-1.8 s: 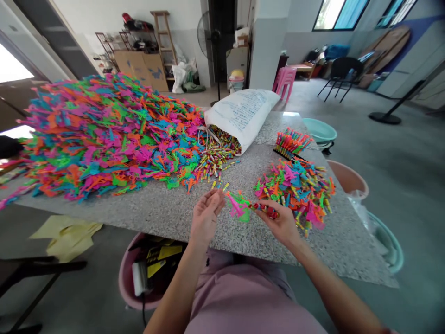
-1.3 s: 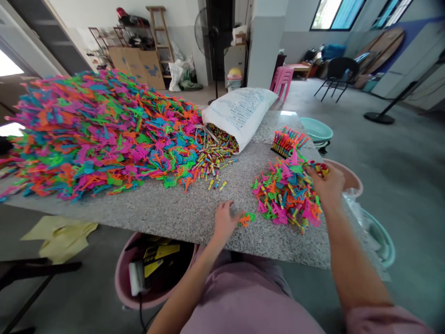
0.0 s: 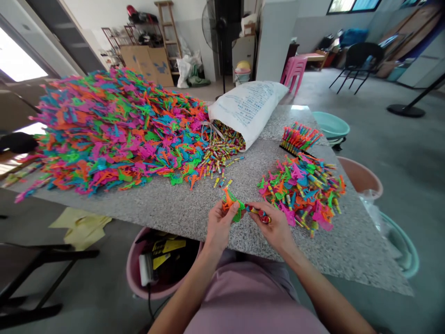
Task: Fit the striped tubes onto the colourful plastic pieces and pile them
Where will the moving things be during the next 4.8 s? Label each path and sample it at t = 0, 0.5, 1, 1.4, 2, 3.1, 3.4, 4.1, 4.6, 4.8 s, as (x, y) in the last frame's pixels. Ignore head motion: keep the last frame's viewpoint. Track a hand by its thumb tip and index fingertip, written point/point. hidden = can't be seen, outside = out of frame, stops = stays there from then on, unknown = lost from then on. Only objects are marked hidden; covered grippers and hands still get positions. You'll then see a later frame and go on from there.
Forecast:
orange and green plastic piece: (234, 207) (237, 205) (310, 157) hidden hidden hidden hidden hidden hidden hidden
blue and orange plastic piece: hidden hidden hidden hidden hidden (210, 215) (217, 216) (224, 214) (260, 189) (259, 188)
green and orange plastic piece: hidden hidden hidden hidden hidden (192, 184) (192, 184) (192, 184) (195, 190) (206, 203)
handful of striped tubes: (260, 213) (263, 213) (336, 168) (325, 168) (247, 213) (235, 213) (242, 213) (248, 217) (277, 201) (248, 210)
left hand: (239, 204)/(237, 205) (242, 202)/(240, 202) (276, 208)/(256, 189) (307, 228)/(277, 192) (193, 187)/(186, 177) (211, 213)/(211, 212) (221, 213)/(219, 213) (229, 212)/(226, 213) (200, 195)/(195, 186) (205, 207)/(207, 204)
right hand: (252, 214)/(246, 206) (255, 212)/(251, 205) (321, 168)/(320, 165) (319, 164)/(319, 164) (242, 213)/(239, 208) (225, 214)/(222, 211) (232, 214)/(230, 211) (238, 216)/(235, 215) (271, 199)/(271, 192) (237, 210)/(238, 205)

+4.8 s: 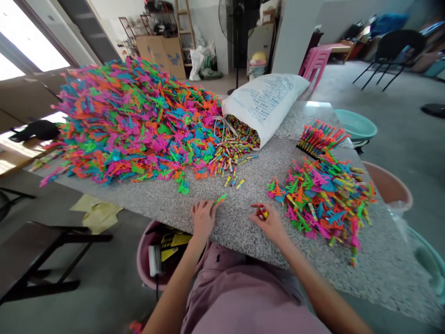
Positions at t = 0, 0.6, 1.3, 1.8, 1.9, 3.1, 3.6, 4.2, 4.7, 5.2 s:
green and orange plastic piece: (218, 201) (230, 220) (242, 219) (273, 204) (276, 199) (277, 192) (277, 192) (277, 192) hidden hidden
blue and green plastic piece: (183, 186) (183, 186) (183, 186) (183, 186) (179, 185) (246, 209) (246, 207) (252, 205) (280, 203) (280, 203)
blue and orange plastic piece: hidden hidden hidden hidden hidden hidden hidden hidden (205, 189) (222, 200)
handful of striped tubes: (261, 212) (257, 212) (267, 221) (291, 210) (291, 205) (266, 211) (268, 212) (273, 216) (264, 211) (232, 203)
left hand: (216, 205)/(218, 202) (232, 211)/(230, 213) (247, 217)/(241, 211) (222, 197)/(210, 186) (190, 186)/(178, 186) (248, 211)/(242, 204) (252, 212)/(248, 210) (257, 209)/(254, 204) (207, 192)/(207, 189) (226, 208)/(223, 198)
right hand: (250, 212)/(251, 206) (247, 214)/(246, 210) (257, 220)/(253, 213) (284, 211)/(278, 202) (286, 207)/(284, 196) (262, 212)/(256, 206) (261, 211)/(255, 206) (271, 214)/(264, 209) (258, 214)/(258, 209) (229, 205)/(225, 204)

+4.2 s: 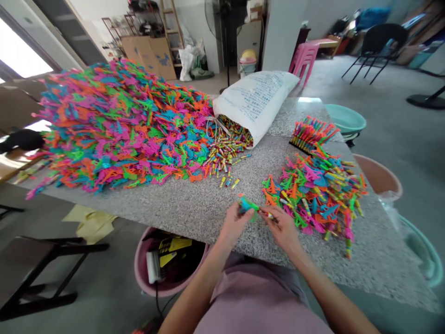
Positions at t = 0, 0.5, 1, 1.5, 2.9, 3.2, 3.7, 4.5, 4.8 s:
blue and green plastic piece: (248, 206) (275, 203) (275, 203) (275, 203) hidden hidden hidden hidden hidden
blue and orange plastic piece: hidden (200, 193) (217, 203) (226, 211) (267, 193) hidden hidden hidden hidden
handful of striped tubes: (269, 216) (260, 211) (227, 205) (249, 214) hidden hidden hidden hidden hidden
left hand: (253, 210)/(249, 205) (202, 196)/(202, 192) (221, 211)/(219, 201) (231, 214)/(223, 205) (222, 184)/(218, 178) (218, 185)/(220, 183) (214, 187)/(216, 184) (217, 186)/(220, 183) (214, 170)/(210, 163)
right hand: (266, 214)/(260, 209) (254, 214)/(254, 210) (224, 208)/(220, 207) (247, 217)/(242, 210) (264, 200)/(258, 191) (232, 182)/(236, 179) (226, 185)/(225, 181) (220, 177)/(220, 175) (229, 180)/(228, 178)

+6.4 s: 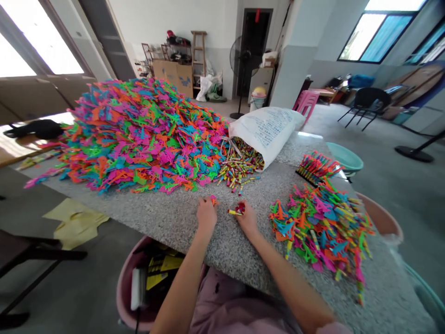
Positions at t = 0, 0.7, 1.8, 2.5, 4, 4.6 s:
pink and orange plastic piece: (212, 200) (209, 216) (241, 230) (257, 235) hidden hidden
orange and green plastic piece: hidden hidden hidden hidden (217, 221) (233, 227)
pink and orange plastic piece: hidden hidden hidden hidden (209, 205) (225, 215)
handful of striped tubes: (238, 209) (244, 218) (278, 244) (287, 246) (254, 245) (268, 236)
left hand: (216, 204)/(212, 201) (204, 213)/(206, 209) (248, 234)/(247, 232) (266, 238)/(262, 236) (215, 216)/(209, 213) (235, 220)/(231, 221)
right hand: (239, 212)/(238, 203) (246, 222)/(242, 218) (265, 246)/(265, 240) (278, 246)/(277, 239) (248, 232)/(247, 232) (260, 234)/(261, 228)

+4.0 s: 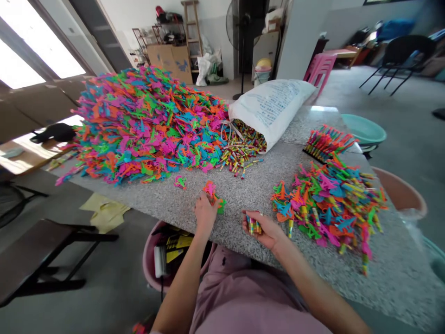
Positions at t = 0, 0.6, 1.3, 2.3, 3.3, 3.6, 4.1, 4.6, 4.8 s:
orange and green plastic piece: (220, 204) (232, 209) (246, 209) hidden hidden hidden hidden hidden hidden
pink and orange plastic piece: (209, 190) (222, 198) (222, 198) (246, 217) (260, 224) (253, 217) (257, 219) (303, 191) (312, 190)
handful of striped tubes: (253, 225) (266, 215) (274, 216) (279, 208) (284, 215) (290, 224) (292, 226) (325, 208) (315, 211)
left hand: (217, 200)/(211, 198) (233, 202)/(230, 203) (251, 209)/(244, 205) (253, 223)/(249, 222) (269, 221)/(262, 219) (261, 215)/(257, 211) (266, 220)/(263, 218) (226, 190)/(213, 182) (185, 183)/(175, 185)
right hand: (247, 213)/(246, 213) (257, 214)/(259, 209) (266, 216)/(264, 210) (266, 207)/(268, 203) (277, 211)/(275, 204) (279, 220)/(275, 215) (281, 222)/(275, 218) (314, 207)/(314, 199) (308, 206)/(309, 199)

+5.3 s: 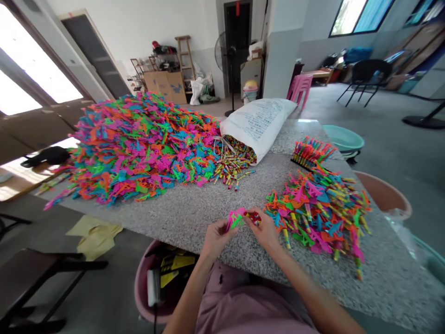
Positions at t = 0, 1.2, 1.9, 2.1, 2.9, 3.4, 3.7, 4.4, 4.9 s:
pink and green plastic piece: (236, 219) (252, 221) (257, 215) (298, 190) hidden hidden hidden hidden hidden
green and pink plastic piece: hidden hidden hidden hidden (214, 215) (234, 226) (244, 226) (254, 222) (275, 209)
handful of striped tubes: (254, 217) (277, 226) (277, 227) (315, 210) (235, 220) (250, 224) (264, 223) (281, 227) (301, 220)
left hand: (237, 229)/(237, 228) (253, 224)/(250, 220) (260, 217)/(258, 214) (238, 199)/(229, 188) (217, 217)/(205, 208) (232, 222)/(228, 227) (244, 220)/(238, 217) (258, 218)/(251, 217) (256, 207)/(250, 200)
right hand: (244, 218)/(243, 216) (263, 222)/(266, 221) (274, 222)/(266, 216) (308, 208)/(304, 198) (231, 223)/(225, 211) (242, 230)/(239, 222) (254, 226)/(258, 221) (268, 225)/(268, 222) (294, 215)/(290, 210)

